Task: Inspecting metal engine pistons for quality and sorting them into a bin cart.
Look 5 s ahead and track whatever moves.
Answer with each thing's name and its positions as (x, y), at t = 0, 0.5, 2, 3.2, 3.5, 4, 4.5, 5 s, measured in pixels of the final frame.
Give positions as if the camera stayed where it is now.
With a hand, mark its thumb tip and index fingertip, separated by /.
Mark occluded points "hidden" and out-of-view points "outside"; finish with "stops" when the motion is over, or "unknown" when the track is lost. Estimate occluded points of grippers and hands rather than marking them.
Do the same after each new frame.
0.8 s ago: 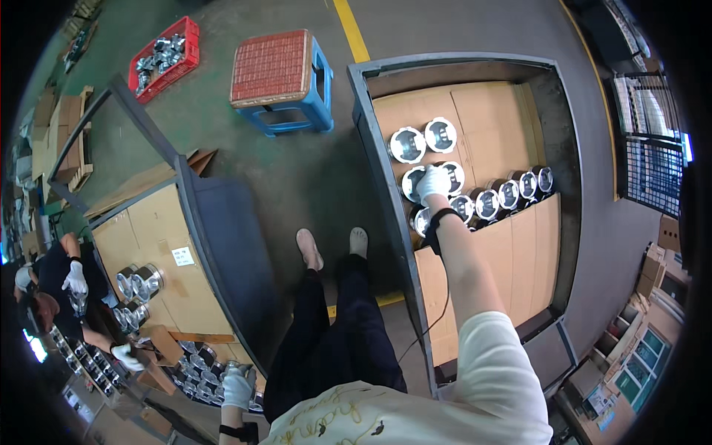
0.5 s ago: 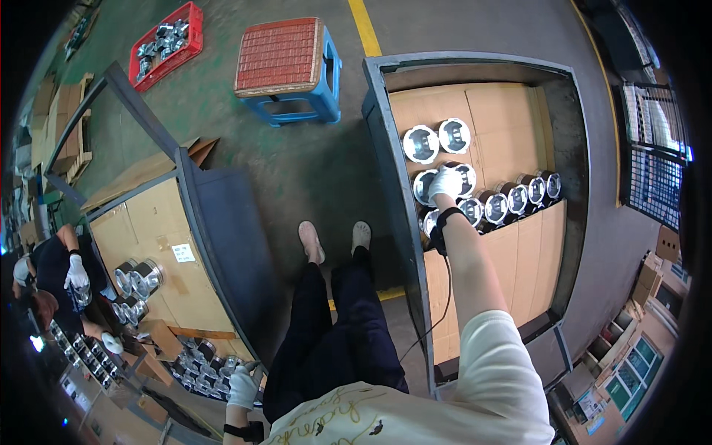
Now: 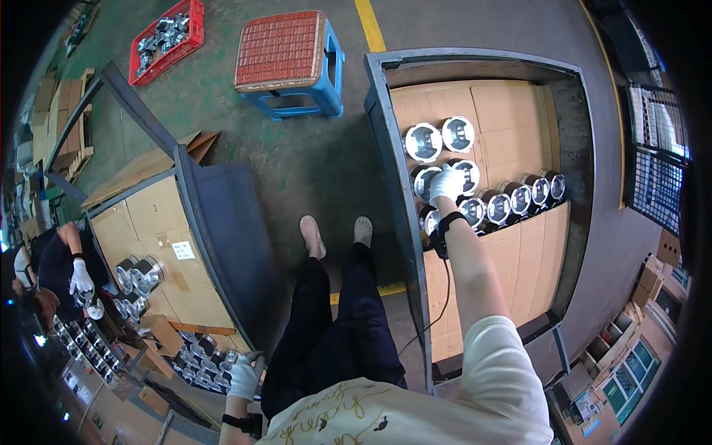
pair of metal pistons: (139, 274) (139, 274) (150, 256) (375, 319) (411, 327) (470, 293) (512, 178) (480, 169)
pair of metal pistons: (130, 306) (130, 306) (130, 306) (153, 292) (163, 293) (265, 264) (447, 143) (497, 105)
left hand: (262, 359)/(260, 355) (278, 356)/(275, 353) (239, 380)/(242, 376) (146, 284)/(144, 284) (161, 291)/(154, 287) (259, 256)/(242, 234) (431, 145)/(423, 135) (487, 110)/(481, 105)
right hand: (444, 169)/(445, 173) (450, 169)/(444, 164) (153, 262)/(151, 261) (383, 326)/(386, 317) (416, 330)/(420, 332) (473, 291)/(474, 291) (509, 175)/(510, 175) (481, 159)/(479, 158)

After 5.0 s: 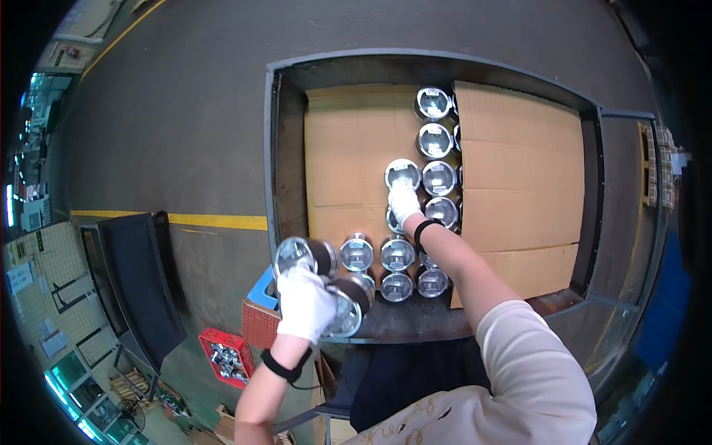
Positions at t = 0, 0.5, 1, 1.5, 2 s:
pair of metal pistons: (324, 286) (352, 196) (356, 203) stops
left hand: (329, 288)/(325, 285) (355, 194)/(355, 189) (363, 205)/(361, 195) (339, 283)/(334, 278) (356, 411)/(349, 402)
right hand: (394, 191)/(393, 188) (423, 241)/(416, 227) (393, 191)/(394, 185) (420, 242)/(410, 227) (470, 291)/(455, 284)

